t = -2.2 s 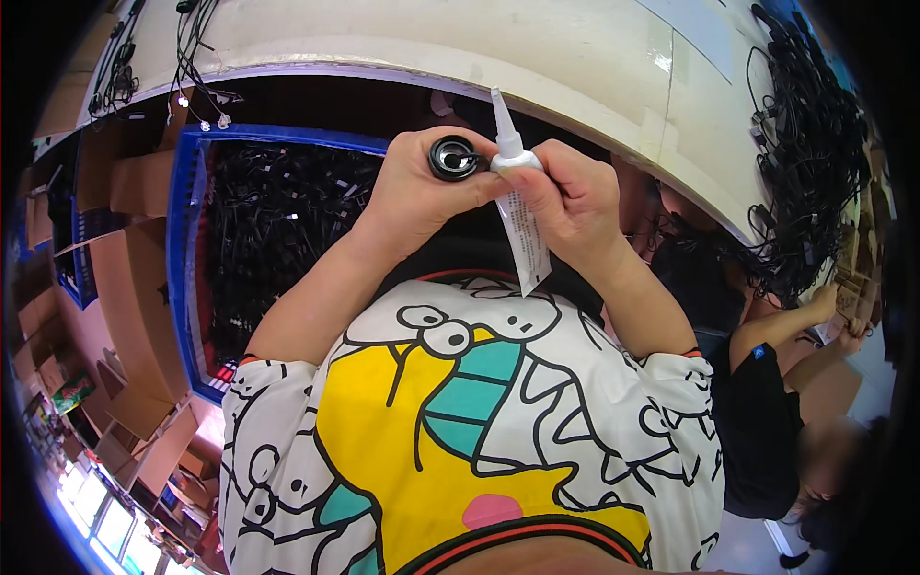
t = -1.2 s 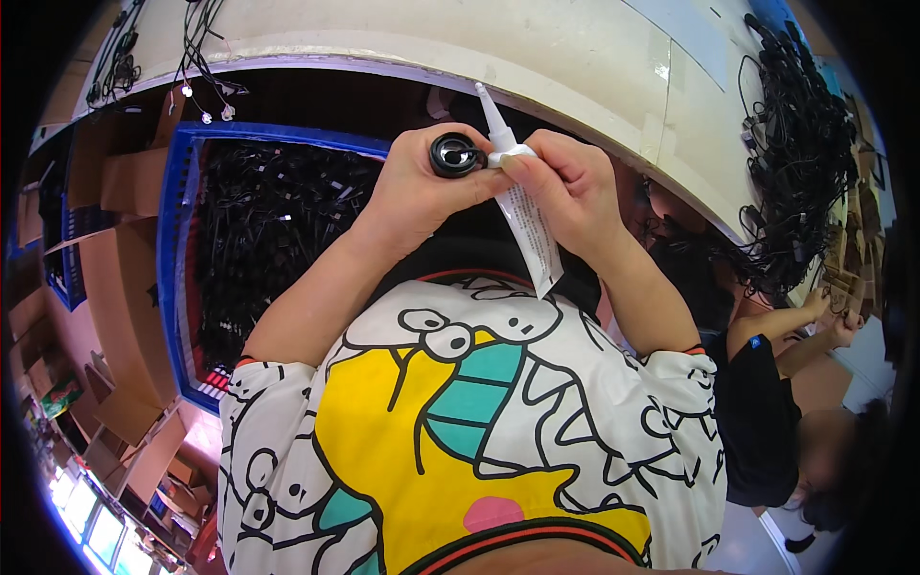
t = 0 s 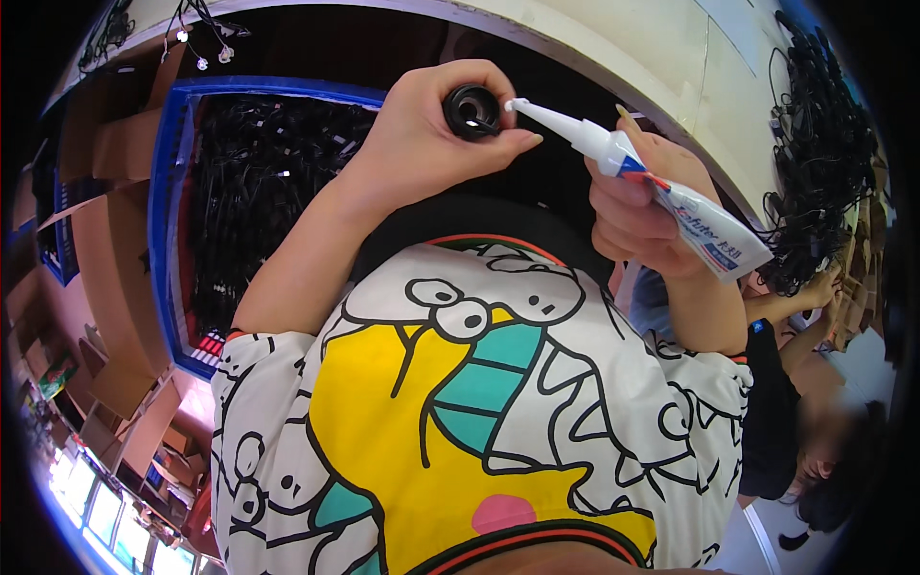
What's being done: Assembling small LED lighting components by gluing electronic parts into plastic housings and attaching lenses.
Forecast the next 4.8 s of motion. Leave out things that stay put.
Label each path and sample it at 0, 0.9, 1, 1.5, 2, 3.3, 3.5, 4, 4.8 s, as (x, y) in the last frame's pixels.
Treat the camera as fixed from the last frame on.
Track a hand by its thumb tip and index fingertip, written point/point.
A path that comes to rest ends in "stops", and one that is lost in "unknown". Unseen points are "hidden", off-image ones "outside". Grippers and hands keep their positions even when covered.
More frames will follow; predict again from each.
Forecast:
black gooseneck LED lamp with cable: (471, 112) (483, 116) (486, 120) (507, 108) outside (431, 73) (430, 82) (457, 102) (517, 60)
white glue tube: (668, 198) (628, 202) (637, 212) (678, 31) (712, 26) stops
left hand: (531, 139)/(510, 121) (511, 151)/(522, 124) (519, 152)/(525, 126) (517, 149)/(526, 107) outside (525, 128)/(505, 32) (496, 134)/(498, 45) (481, 86)/(511, 85) (526, 107)/(536, 49)
right hand: (623, 115)/(645, 192) (569, 144)/(566, 183) (577, 143)/(568, 180) outside (473, 210)/(448, 148) (466, 180)/(468, 165) (494, 152)/(488, 138) (498, 146)/(495, 145) (525, 176)/(519, 148)

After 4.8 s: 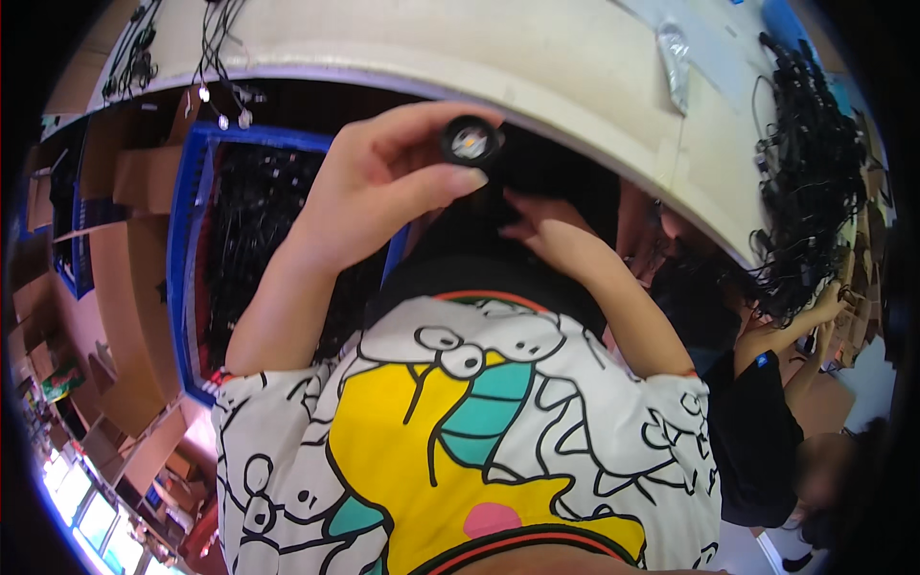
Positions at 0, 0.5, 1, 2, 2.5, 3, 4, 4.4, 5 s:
black gooseneck LED lamp with cable: (470, 142) (428, 110) (472, 123) (489, 134) (493, 111) (545, 149) (554, 155) (516, 144) (386, 58)
clear round lens: hidden outside (484, 117) (494, 132) (500, 106) (566, 148) (570, 153) hidden hidden
black ring cap: hidden hidden hidden outside (586, 23) (577, 148) (577, 154) hidden hidden
left hand: (473, 187)/(491, 126) (437, 143)/(452, 90) (481, 155)/(494, 126) (496, 174)/(506, 138) (494, 146)/(505, 122) (549, 179)/(555, 154) (564, 197)/(558, 164) (537, 168)/(537, 144) (355, 78)/(405, 60)
right hand: (510, 230)/(505, 204) (520, 8)/outside (507, 123)/(485, 93) outside (606, 47)/outside (593, 170)/(587, 121) (587, 187)/(586, 135) (545, 149)/(552, 112) (492, 214)/(499, 194)

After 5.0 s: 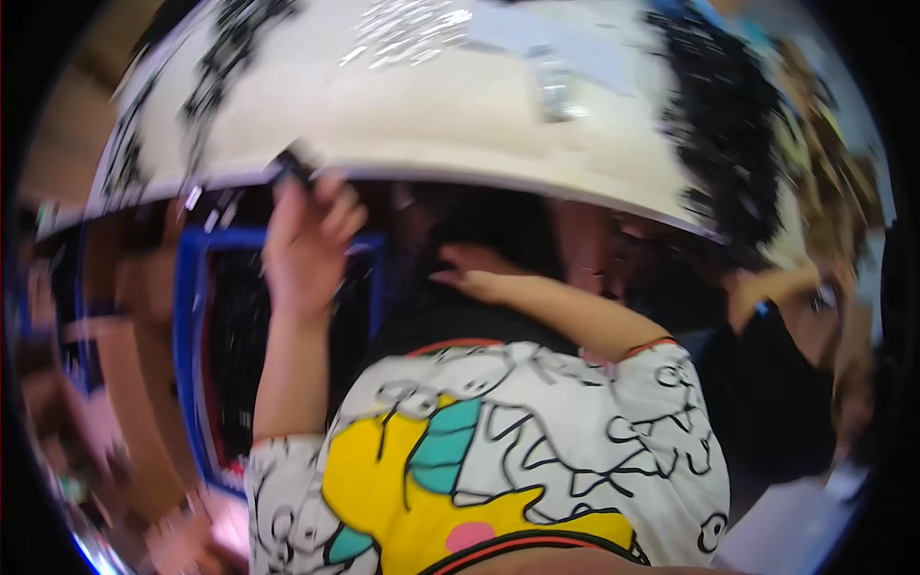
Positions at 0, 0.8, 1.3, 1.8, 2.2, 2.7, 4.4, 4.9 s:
black gooseneck LED lamp with cable: (298, 165) outside (787, 150) hidden hidden hidden hidden hidden
left hand: (280, 184)/(311, 163) (342, 100)/(377, 68) (338, 176)/(347, 148) (263, 169)/(265, 153) (192, 99)/(190, 90) (192, 90)/(191, 81) unknown
right hand: (438, 275)/(442, 256) (631, 139)/(635, 109) (790, 172)/(795, 168) (829, 149)/(836, 149) (459, 83)/(433, 79) (390, 113)/(374, 115) (539, 72)/(553, 27) (413, 273)/(384, 214)

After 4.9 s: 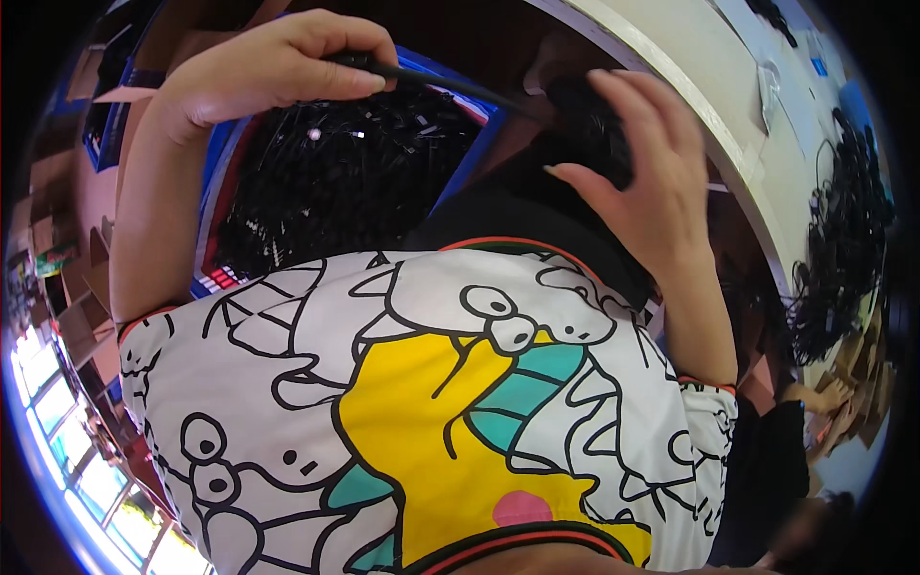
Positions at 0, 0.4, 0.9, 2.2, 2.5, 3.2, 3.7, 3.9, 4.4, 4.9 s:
black gooseneck LED lamp with cable: (352, 65) outside outside (648, 52) (663, 160) (684, 176) (680, 183) (680, 178) (688, 179) (677, 153)
left hand: (381, 89)/(387, 86) (419, 11)/(431, 18) outside (669, 91)/(682, 53) (660, 196)/(675, 161) (639, 89)/(631, 86) (630, 105)/(614, 99) (626, 110)/(609, 105) (644, 111)/(627, 111) (653, 88)/(648, 100)
right hand: (580, 162)/(603, 88) (589, 162)/(596, 165) (608, 167)/(613, 170) (715, 154)/(736, 124) (666, 144)/(653, 133) (672, 128)/(645, 132) (659, 126)/(639, 132) (666, 124)/(645, 127) (679, 126)/(655, 132) (684, 119)/(662, 107)

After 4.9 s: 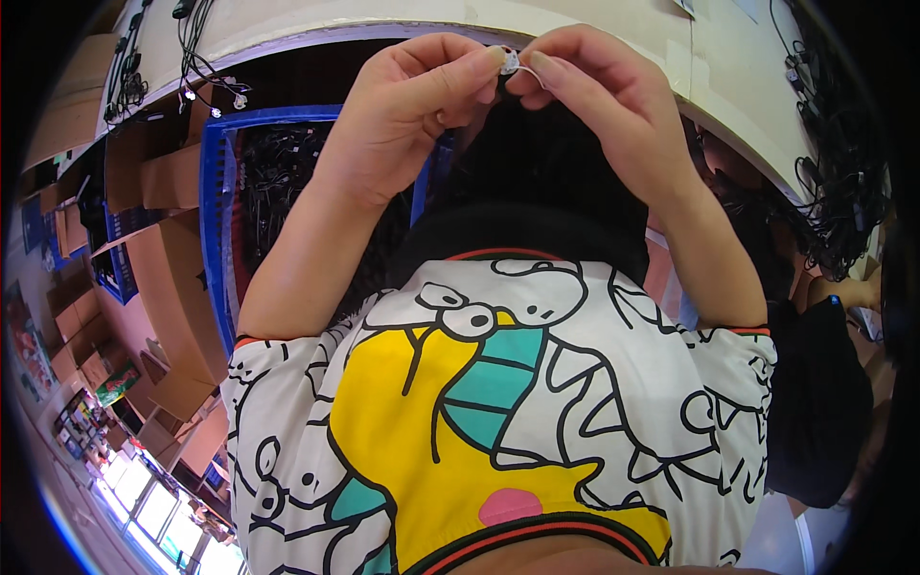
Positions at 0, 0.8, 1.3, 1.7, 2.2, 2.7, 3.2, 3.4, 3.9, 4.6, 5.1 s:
white glue tube: outside outside outside outside outside outside outside outside (474, 117) (475, 166) (479, 175)
black gooseneck LED lamp with cable: (558, 115) (556, 126) (534, 121) (516, 138) (524, 115) (468, 108) (308, 89) (310, 87) (389, 89) (409, 130) (412, 136)
left hand: (489, 64)/(501, 75) (497, 103)/(501, 103) (480, 75)/(488, 87) (467, 77)/(479, 96) (532, 174)/(498, 69) (490, 143)/(508, 68) (372, 81)/(355, 91) (391, 90)/(371, 61) (452, 94)/(447, 68) (461, 144)/(455, 125) (468, 150)/(459, 136)
right hand: (543, 75)/(520, 73) (539, 96)/(530, 84) (531, 93)/(527, 71) (522, 103)/(510, 87) (521, 58)/(519, 51) (566, 138)/(573, 136) outside outside (473, 86)/(479, 77) (460, 131)/(477, 129) (464, 137)/(484, 141)

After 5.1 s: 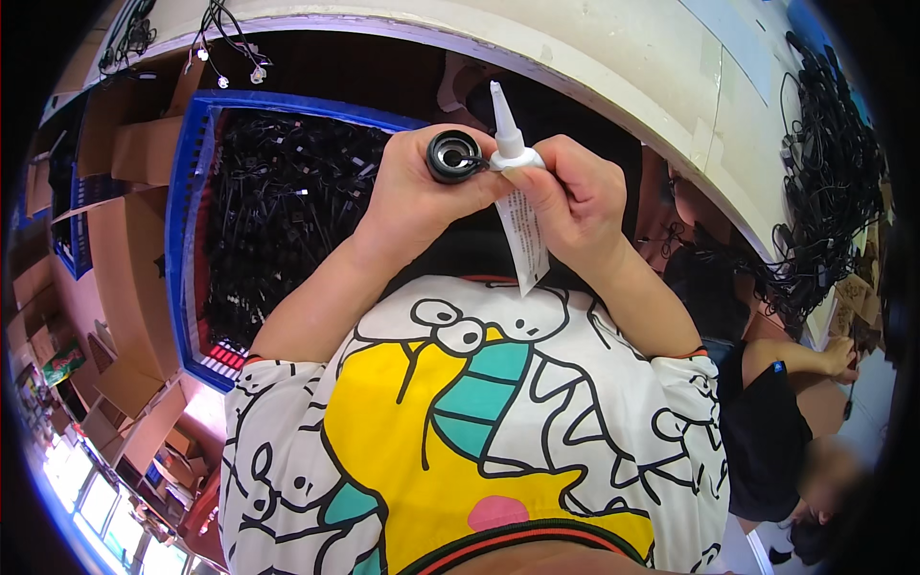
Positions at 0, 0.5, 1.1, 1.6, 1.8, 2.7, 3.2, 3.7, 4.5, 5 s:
white glue tube: (520, 211) (518, 216) (521, 226) (620, 271) (618, 268) (546, 305) (605, 253) (713, 155) (773, 71) (773, 71)
black gooseneck LED lamp with cable: (454, 157) (452, 156) (452, 157) (458, 159) (457, 162) (454, 173) (465, 176) (475, 148) (424, 102) (397, 102)
left hand: (509, 183)/(502, 168) (507, 186)/(496, 172) (504, 194)/(500, 173) (505, 201)/(509, 166) (498, 202)/(506, 164) (495, 207)/(510, 173) (502, 208)/(510, 177) (516, 193)/(522, 142) (457, 164)/(470, 18) (379, 174)/(378, 40)
right hand: (511, 172)/(526, 178) (508, 175)/(526, 183) (509, 175)/(526, 185) (599, 205)/(582, 234) (574, 176)/(575, 224) (495, 243)/(524, 255) (536, 193)/(541, 189) (695, 71)/(660, 85) (452, 229)/(452, 185) (427, 209)/(421, 195)

